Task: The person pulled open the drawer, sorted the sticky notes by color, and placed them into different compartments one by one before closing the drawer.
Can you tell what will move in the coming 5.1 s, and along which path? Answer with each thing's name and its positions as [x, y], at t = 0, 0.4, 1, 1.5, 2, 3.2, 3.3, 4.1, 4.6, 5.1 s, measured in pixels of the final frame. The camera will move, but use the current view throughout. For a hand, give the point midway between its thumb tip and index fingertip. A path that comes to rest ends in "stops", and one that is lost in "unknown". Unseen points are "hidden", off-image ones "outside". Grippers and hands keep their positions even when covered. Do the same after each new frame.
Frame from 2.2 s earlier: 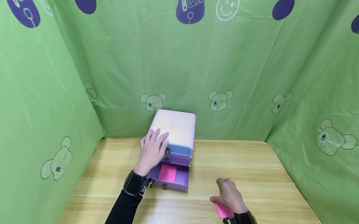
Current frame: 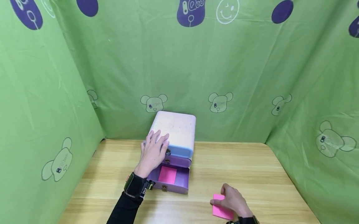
pink sticky note pad: [222, 207] [219, 211] [218, 212] [217, 209] [216, 206] [209, 190] [209, 189] [200, 179] [197, 178] [195, 178]
right hand: [225, 198] [223, 203] [224, 205] [225, 201] [225, 196] [220, 184] [219, 183] [213, 181] [210, 181] [208, 181]

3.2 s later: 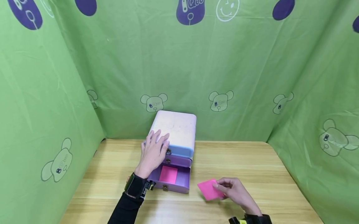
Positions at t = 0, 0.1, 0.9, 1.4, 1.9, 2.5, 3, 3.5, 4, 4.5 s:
pink sticky note pad: [210, 190] [210, 188] [200, 178] [198, 177] [195, 178] [192, 177] [188, 176] [185, 175] [181, 174] [178, 173]
right hand: [221, 184] [221, 183] [214, 181] [211, 181] [208, 181] [205, 180] [202, 179] [197, 179] [193, 179] [191, 177]

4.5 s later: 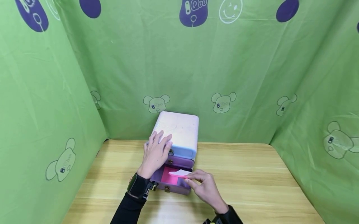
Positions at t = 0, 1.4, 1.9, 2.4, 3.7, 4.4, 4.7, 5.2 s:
right hand: [193, 178] [188, 177] [187, 177] [185, 177] [183, 177] stops

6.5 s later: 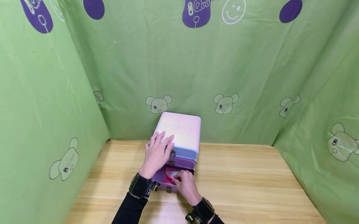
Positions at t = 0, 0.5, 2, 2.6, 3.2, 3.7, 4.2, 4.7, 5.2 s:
right hand: [182, 178] [181, 179] [183, 183] [184, 179] [184, 175] [182, 174] [175, 185] [172, 192] [171, 195]

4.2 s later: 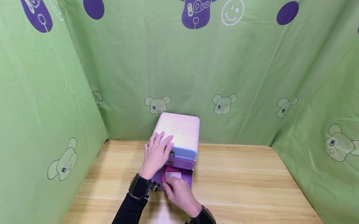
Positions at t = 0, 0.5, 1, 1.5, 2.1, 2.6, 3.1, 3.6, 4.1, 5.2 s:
purple plastic drawer: [172, 184] [172, 184] [172, 185] [172, 184] [172, 183] [172, 181] [172, 178] [173, 177] stops
right hand: [174, 186] [171, 192] [170, 195] [168, 196] [168, 195] [168, 193] [169, 191] [169, 189] stops

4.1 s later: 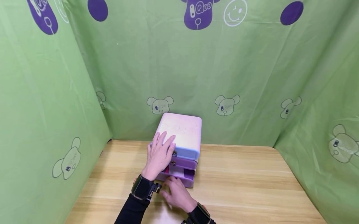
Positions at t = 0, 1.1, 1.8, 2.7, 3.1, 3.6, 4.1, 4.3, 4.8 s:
purple plastic drawer: [175, 177] [176, 175] [177, 173] [178, 172] stops
right hand: [171, 188] [172, 186] [173, 183] [175, 180] [175, 178] [174, 174] stops

